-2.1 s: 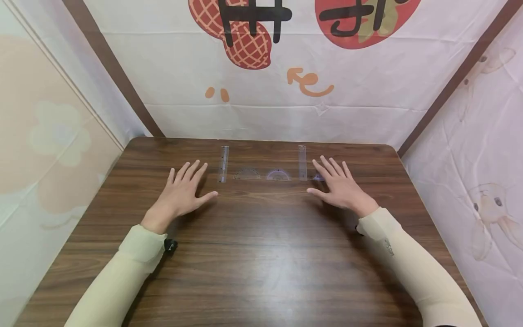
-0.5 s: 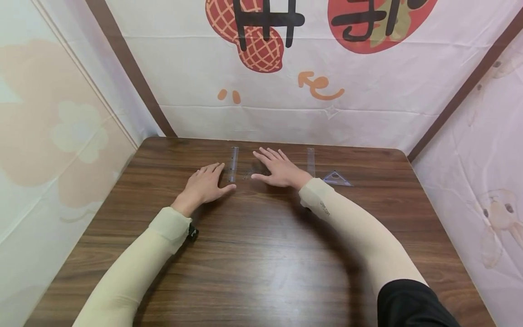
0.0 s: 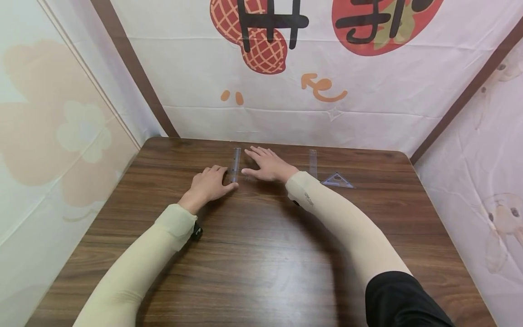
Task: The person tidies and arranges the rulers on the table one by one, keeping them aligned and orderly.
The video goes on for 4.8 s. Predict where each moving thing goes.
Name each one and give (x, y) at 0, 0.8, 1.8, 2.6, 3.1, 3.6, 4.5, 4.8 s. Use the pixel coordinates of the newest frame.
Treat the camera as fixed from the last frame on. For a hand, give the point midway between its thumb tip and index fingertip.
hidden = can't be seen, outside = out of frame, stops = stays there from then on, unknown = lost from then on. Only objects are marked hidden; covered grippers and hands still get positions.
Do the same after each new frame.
right hand: (233, 160) (227, 155) (225, 153) (225, 154) (227, 154) (228, 151) (227, 152) (227, 155)

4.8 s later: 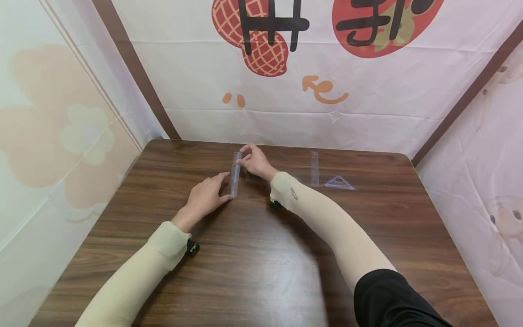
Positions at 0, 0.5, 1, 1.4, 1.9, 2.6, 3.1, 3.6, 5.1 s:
clear bluish straight ruler: (235, 175) (234, 185) (236, 197) (237, 206) (238, 214) (235, 217) (232, 219) stops
left hand: (220, 184) (220, 194) (221, 204) (222, 212) (221, 219) (217, 225) stops
right hand: (228, 157) (228, 165) (230, 174) (231, 181) (232, 188) (230, 193) (227, 195) stops

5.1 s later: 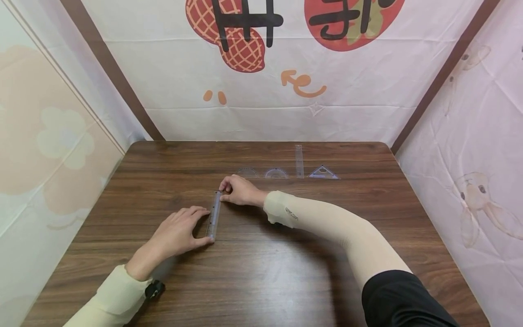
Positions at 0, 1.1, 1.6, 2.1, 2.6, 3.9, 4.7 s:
clear bluish straight ruler: (215, 216) (223, 224) (223, 224) (223, 224) (223, 224) hidden hidden
left hand: (201, 224) (232, 182) (254, 174) (274, 166) (284, 157) (289, 147) (290, 147)
right hand: (210, 195) (238, 188) (264, 186) (288, 181) (296, 176) (294, 171) (293, 171)

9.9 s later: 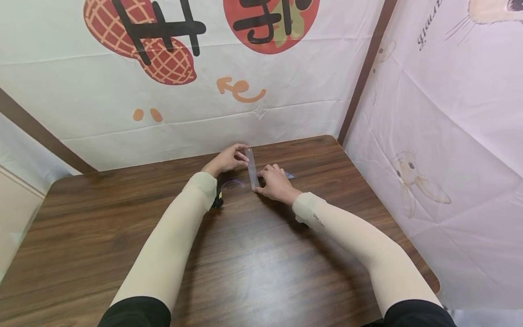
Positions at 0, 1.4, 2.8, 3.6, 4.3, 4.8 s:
clear frosted straight ruler: (252, 169) (251, 170) (229, 187) (215, 207) (205, 223) (198, 229)
left hand: (237, 155) (236, 155) (213, 172) (199, 192) (189, 205) (182, 210)
right hand: (244, 183) (243, 182) (223, 202) (206, 224) (197, 243) (190, 251)

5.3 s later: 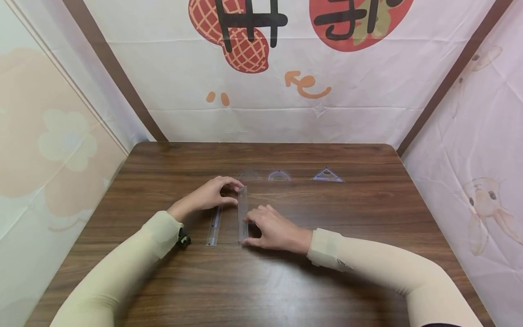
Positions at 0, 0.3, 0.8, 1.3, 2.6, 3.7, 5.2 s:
clear frosted straight ruler: (243, 214) (240, 217) (239, 218) (234, 218) (234, 219) (236, 226) (236, 226)
left hand: (230, 194) (228, 196) (228, 198) (225, 198) (224, 198) (243, 181) (265, 175)
right hand: (233, 233) (231, 237) (228, 238) (225, 237) (224, 238) (256, 203) (276, 179)

